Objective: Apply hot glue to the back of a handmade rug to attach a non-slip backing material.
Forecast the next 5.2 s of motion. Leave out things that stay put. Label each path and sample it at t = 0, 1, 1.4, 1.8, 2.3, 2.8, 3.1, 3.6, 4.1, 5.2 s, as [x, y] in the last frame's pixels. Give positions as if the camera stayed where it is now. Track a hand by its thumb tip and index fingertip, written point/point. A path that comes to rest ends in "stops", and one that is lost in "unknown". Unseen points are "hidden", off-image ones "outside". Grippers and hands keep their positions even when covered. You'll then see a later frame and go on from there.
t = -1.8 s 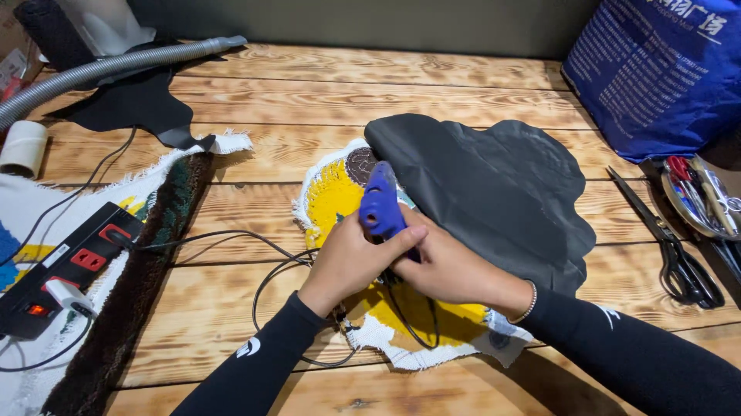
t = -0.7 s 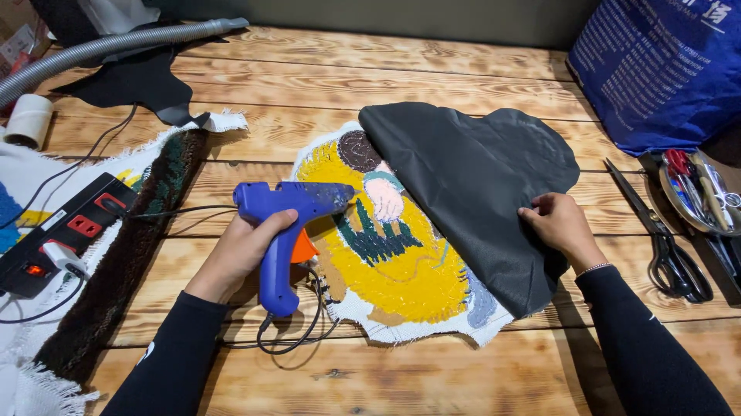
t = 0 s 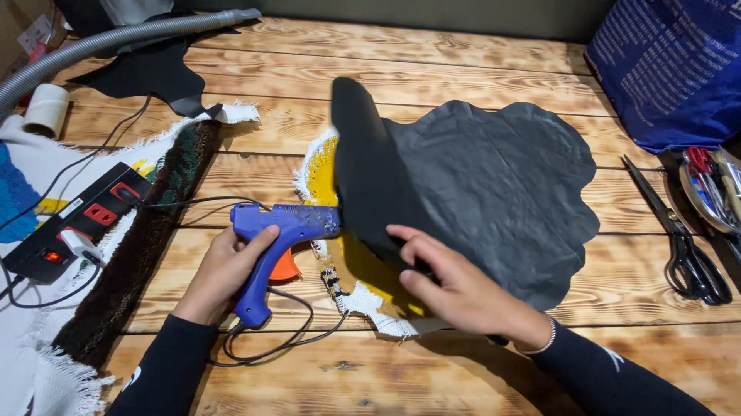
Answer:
black non-slip backing sheet: [463, 202] [447, 170] [418, 192] [417, 190] [440, 188] [461, 205] stops
left hand: [272, 230]/[274, 233] [340, 124]/[336, 146] [333, 137]/[331, 147] [334, 140]/[331, 147] [370, 131]/[360, 112] [442, 163]/[417, 140] [428, 176]/[400, 151] [477, 204]/[452, 174] [451, 248]/[431, 213] [499, 324]/[513, 288]
right hand: [408, 275]/[415, 268] [353, 147]/[372, 121] [361, 139]/[356, 118] [359, 150]/[347, 129] [424, 142]/[414, 121] [444, 148]/[437, 126] [445, 149]/[437, 126] [445, 152]/[439, 128] [444, 154]/[438, 130] [485, 195]/[474, 171]

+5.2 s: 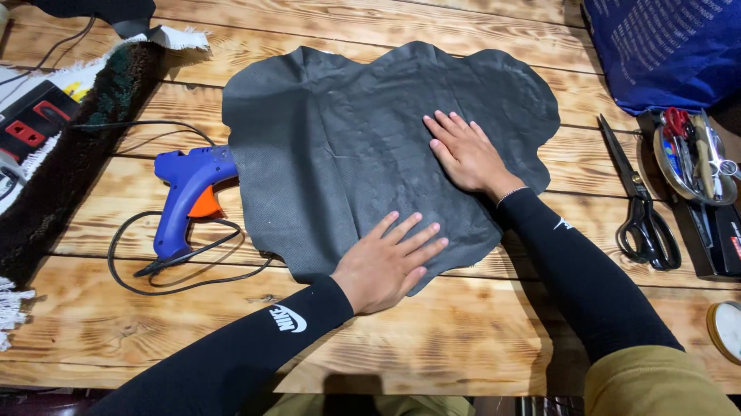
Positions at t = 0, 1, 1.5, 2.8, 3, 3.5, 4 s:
black non-slip backing sheet: [388, 156] [388, 156] [388, 156] [405, 100] [416, 110] [388, 127] [418, 153]
left hand: [424, 273]/[443, 239] [411, 224]/[395, 180] [389, 242]/[367, 197] [390, 260]/[370, 214] [303, 206]/[275, 195] [371, 167]/[360, 171] [184, 156]/[141, 144]
right hand: [434, 143]/[428, 117] [432, 144]/[427, 116] [368, 162]/[366, 127] [294, 47]/[298, 31] [304, 23]/[310, 21] [326, 104]/[360, 124] [401, 115]/[407, 133]

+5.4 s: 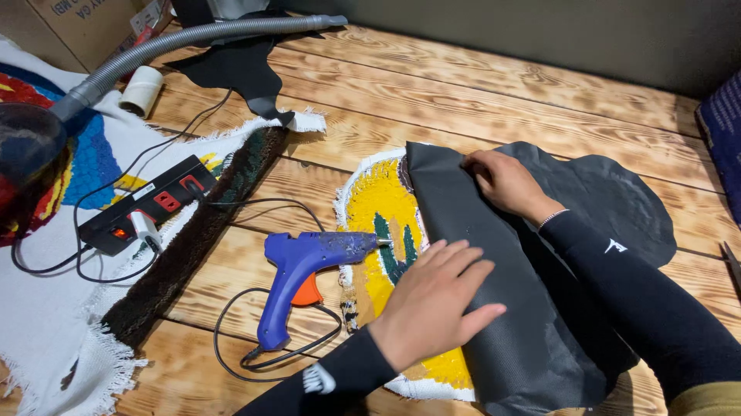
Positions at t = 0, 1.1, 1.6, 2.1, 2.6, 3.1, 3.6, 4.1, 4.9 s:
blue hot glue gun: [300, 257] [311, 248] [305, 256] [387, 233] [435, 195] [457, 169] [474, 155] [464, 151] [463, 155]
black non-slip backing sheet: [521, 254] [533, 243] [522, 251] [530, 245] [529, 273] [517, 268] [523, 264] stops
left hand: [499, 311]/[482, 266] [492, 297]/[485, 276] [514, 325]/[506, 308] [522, 345]/[508, 320] [519, 343]/[505, 301] [522, 372]/[522, 327] [541, 358]/[507, 289] stops
right hand: [477, 172]/[466, 164] [255, 306]/[270, 281] [263, 319]/[281, 278] [398, 264]/[381, 230] [447, 234]/[444, 209] [463, 191]/[450, 190] [477, 166]/[465, 174] [456, 160]/[454, 174] [457, 165]/[461, 184]

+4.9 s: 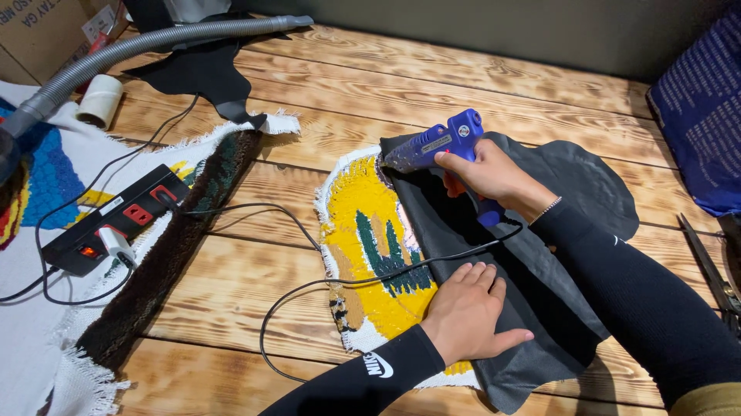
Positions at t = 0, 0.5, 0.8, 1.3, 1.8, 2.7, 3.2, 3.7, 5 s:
blue hot glue gun: [445, 147] [446, 146] [445, 149] [445, 150] [445, 148] [446, 142] [439, 143] [437, 142] [422, 149]
left hand: [527, 337]/[495, 277] [515, 329]/[498, 277] [507, 326]/[498, 279] [505, 326]/[494, 277] [503, 328]/[494, 280] stops
right hand: [439, 157]/[444, 175] [442, 160]/[453, 182] [439, 162]/[450, 184] [438, 164]/[434, 174] [438, 160]/[443, 180] [440, 156]/[437, 168] [434, 156]/[435, 172] [429, 155]/[435, 176] [416, 165]/[426, 183]

